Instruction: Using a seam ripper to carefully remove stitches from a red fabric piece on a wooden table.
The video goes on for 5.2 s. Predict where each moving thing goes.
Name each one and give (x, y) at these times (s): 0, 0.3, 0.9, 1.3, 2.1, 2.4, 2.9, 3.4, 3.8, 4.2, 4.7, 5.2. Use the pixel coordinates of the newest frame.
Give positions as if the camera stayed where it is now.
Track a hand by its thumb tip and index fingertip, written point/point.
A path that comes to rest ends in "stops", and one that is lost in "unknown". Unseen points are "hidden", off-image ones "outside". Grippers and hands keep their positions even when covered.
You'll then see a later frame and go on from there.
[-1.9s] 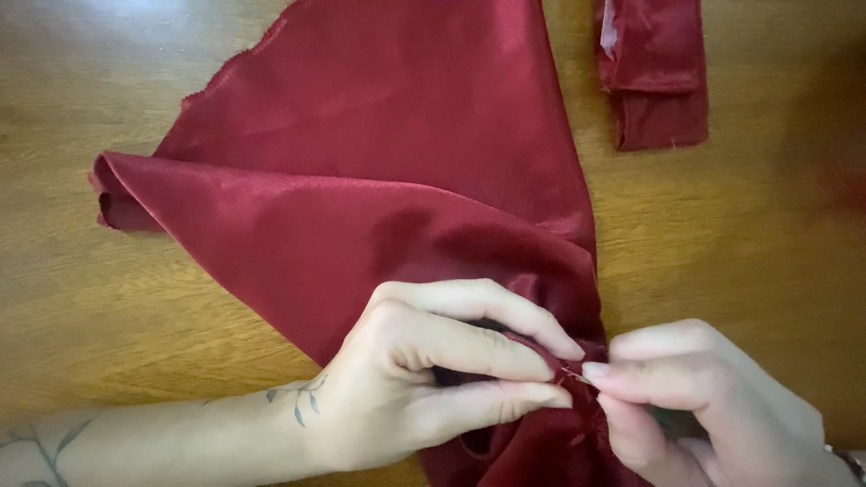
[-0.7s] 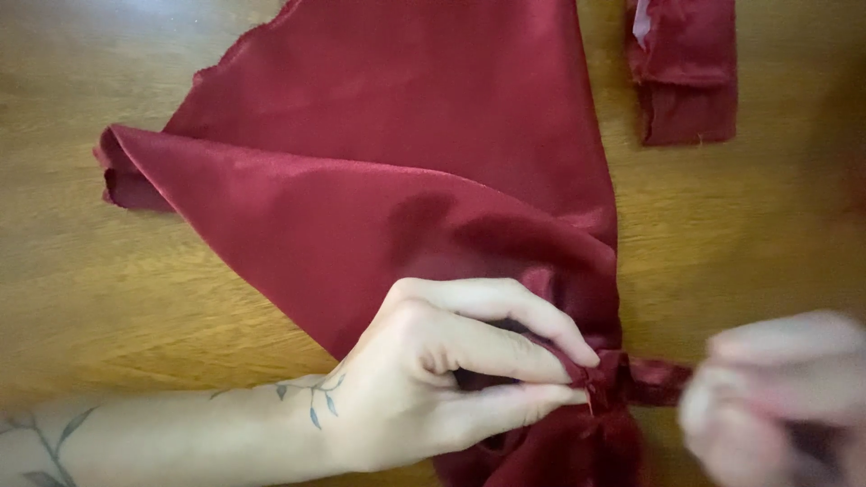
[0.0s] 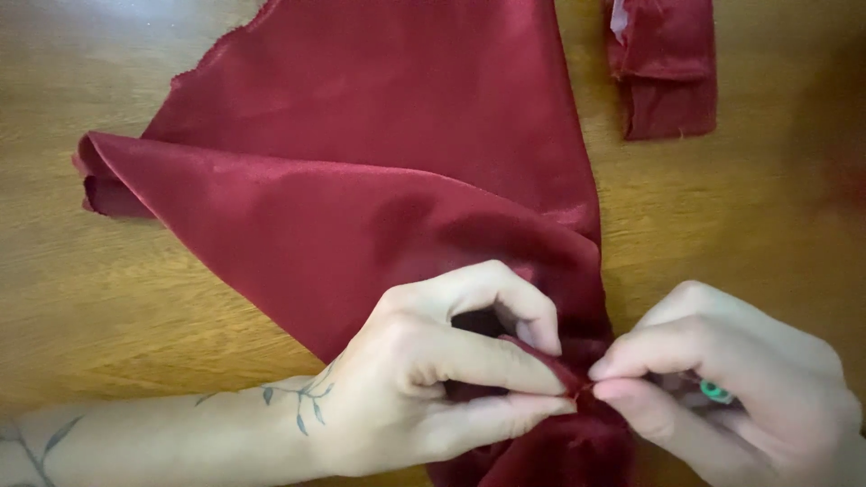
green-handled seam ripper: (714, 391) (713, 360) (667, 377) (656, 374) (585, 379) (582, 378) (591, 383) (585, 369) (620, 377) (589, 366) (580, 362) (610, 367)
left hand: (558, 410)/(567, 392) (564, 410)/(563, 400) (564, 442)/(572, 438) (563, 441)/(557, 427) (561, 402)/(558, 380) (559, 404)/(558, 378) (559, 396)/(559, 377) (557, 395)/(559, 376) (558, 392)/(568, 365) (555, 386)/(568, 360) (555, 386)/(562, 366) (560, 395)/(566, 368)
right hand: (603, 383)/(598, 375) (615, 355)/(613, 376) (608, 401)/(600, 396) (601, 364)/(573, 343) (622, 395)/(608, 343) (619, 391)/(605, 339) (615, 370)/(604, 358) (606, 374)/(597, 350) (642, 383)/(693, 412) (608, 368)/(609, 355) (599, 378)/(599, 351) (640, 379)/(642, 345)

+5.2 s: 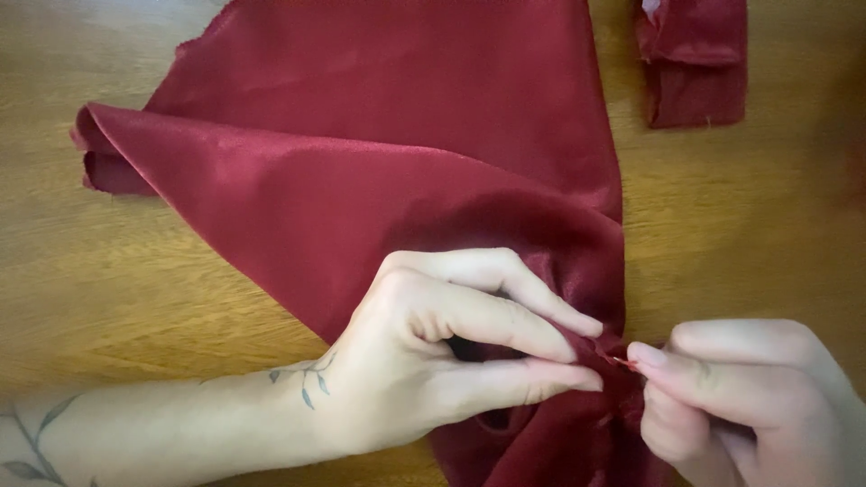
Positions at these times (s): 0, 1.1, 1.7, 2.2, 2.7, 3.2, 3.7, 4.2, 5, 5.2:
green-handled seam ripper: (625, 364) (731, 383) (754, 402) (714, 372) (767, 358) (687, 388) (751, 407) (686, 404) (594, 399) (594, 399)
large red satin fabric piece: (429, 179) (427, 181) (424, 202) (424, 203) (431, 195) (432, 195) (443, 187) (440, 179) stops
left hand: (582, 394)/(588, 366) (575, 400)/(577, 380) (585, 422)/(582, 405) (596, 436)/(598, 420) (599, 435)/(591, 417) (598, 425)/(575, 432) (600, 434)/(592, 424) (578, 436)/(572, 411) (572, 419)/(580, 395) (572, 413)/(577, 398)
right hand: (655, 377)/(660, 343) (621, 380)/(610, 345) (605, 460)/(609, 347) (626, 376)/(607, 378) (656, 364)/(654, 333) (624, 408)/(605, 402) (687, 409)/(618, 385) (656, 394)/(640, 341) (621, 411)/(612, 380) (620, 412)/(618, 377)

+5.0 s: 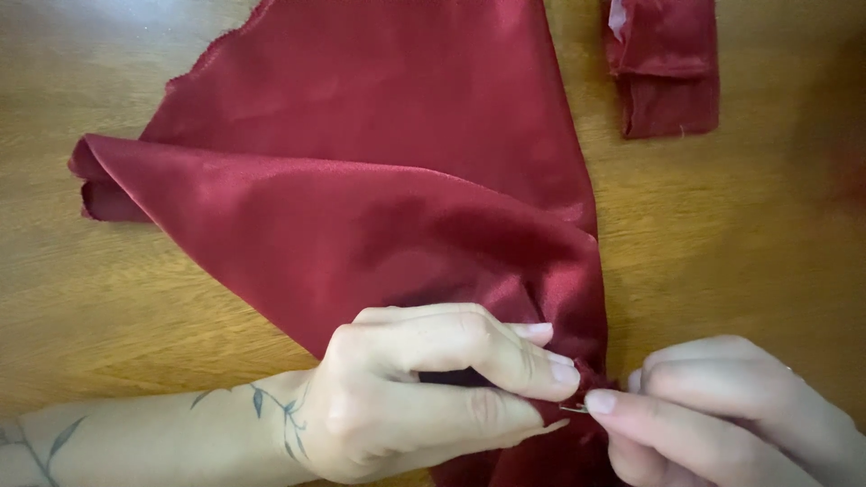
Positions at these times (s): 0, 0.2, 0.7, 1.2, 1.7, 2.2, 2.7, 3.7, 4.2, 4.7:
green-handled seam ripper: (576, 409) (576, 408) (650, 416) (650, 403) (652, 381) (657, 384) (660, 403) (673, 374) (702, 370) (666, 366)
left hand: (543, 429)/(552, 406) (541, 424)/(549, 409) (542, 419)/(560, 388) (546, 408)/(540, 394) (550, 383)/(537, 377) (544, 366)/(536, 365) (541, 377)/(540, 371) (541, 368)/(539, 362) (538, 379)/(538, 367) (551, 401)/(540, 394)
right hand: (604, 420)/(593, 390) (603, 422)/(597, 387) (604, 414)/(592, 392) (605, 399)/(594, 378) (611, 359)/(606, 360) (606, 369)/(599, 355) (597, 372)/(592, 344) (626, 367)/(628, 337) (623, 375)/(618, 304) (598, 362)/(597, 374)

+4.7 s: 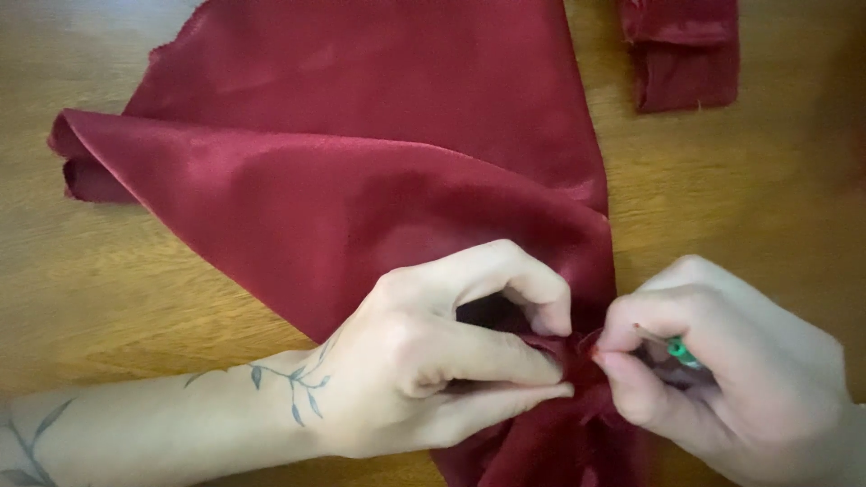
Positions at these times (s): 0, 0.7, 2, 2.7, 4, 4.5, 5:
green-handled seam ripper: (681, 352) (728, 362) (647, 383) (594, 359) (590, 377) (592, 364) (593, 351)
left hand: (565, 389)/(553, 382) (569, 395)/(553, 392) (571, 394)/(539, 387) (572, 389)/(549, 380) (571, 389)/(556, 379) (568, 362)/(563, 349) (566, 376)/(558, 369)
right hand: (609, 348)/(608, 360) (610, 363)/(610, 361) (654, 370)/(634, 332) (608, 369)/(598, 347) (607, 393)/(604, 362) outside/(638, 457) (610, 357)/(610, 339)

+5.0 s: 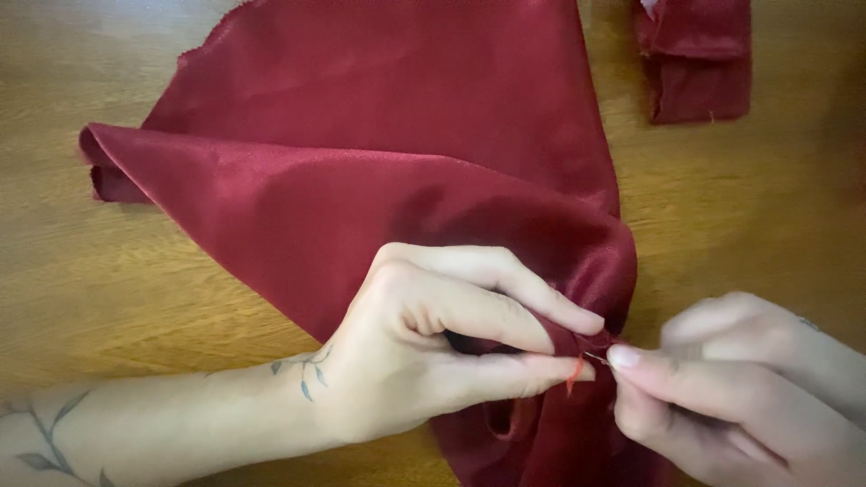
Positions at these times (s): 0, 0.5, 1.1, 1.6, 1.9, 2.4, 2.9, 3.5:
green-handled seam ripper: (599, 358) (597, 355) (597, 357) (595, 358) (589, 359) (638, 378) (714, 386) (706, 368)
left hand: (573, 382)/(565, 374) (570, 381)/(565, 369) (573, 387)/(562, 371) (575, 390)/(563, 368) (575, 392)/(563, 370) (582, 385)/(561, 367) (573, 386)/(566, 372) (585, 431)/(568, 419)
right hand: (616, 365)/(617, 347) (611, 366)/(613, 344) (604, 369)/(618, 348) (602, 368)/(611, 348) (600, 371)/(606, 349) (645, 390)/(670, 363) (611, 376)/(583, 329) (601, 370)/(604, 370)

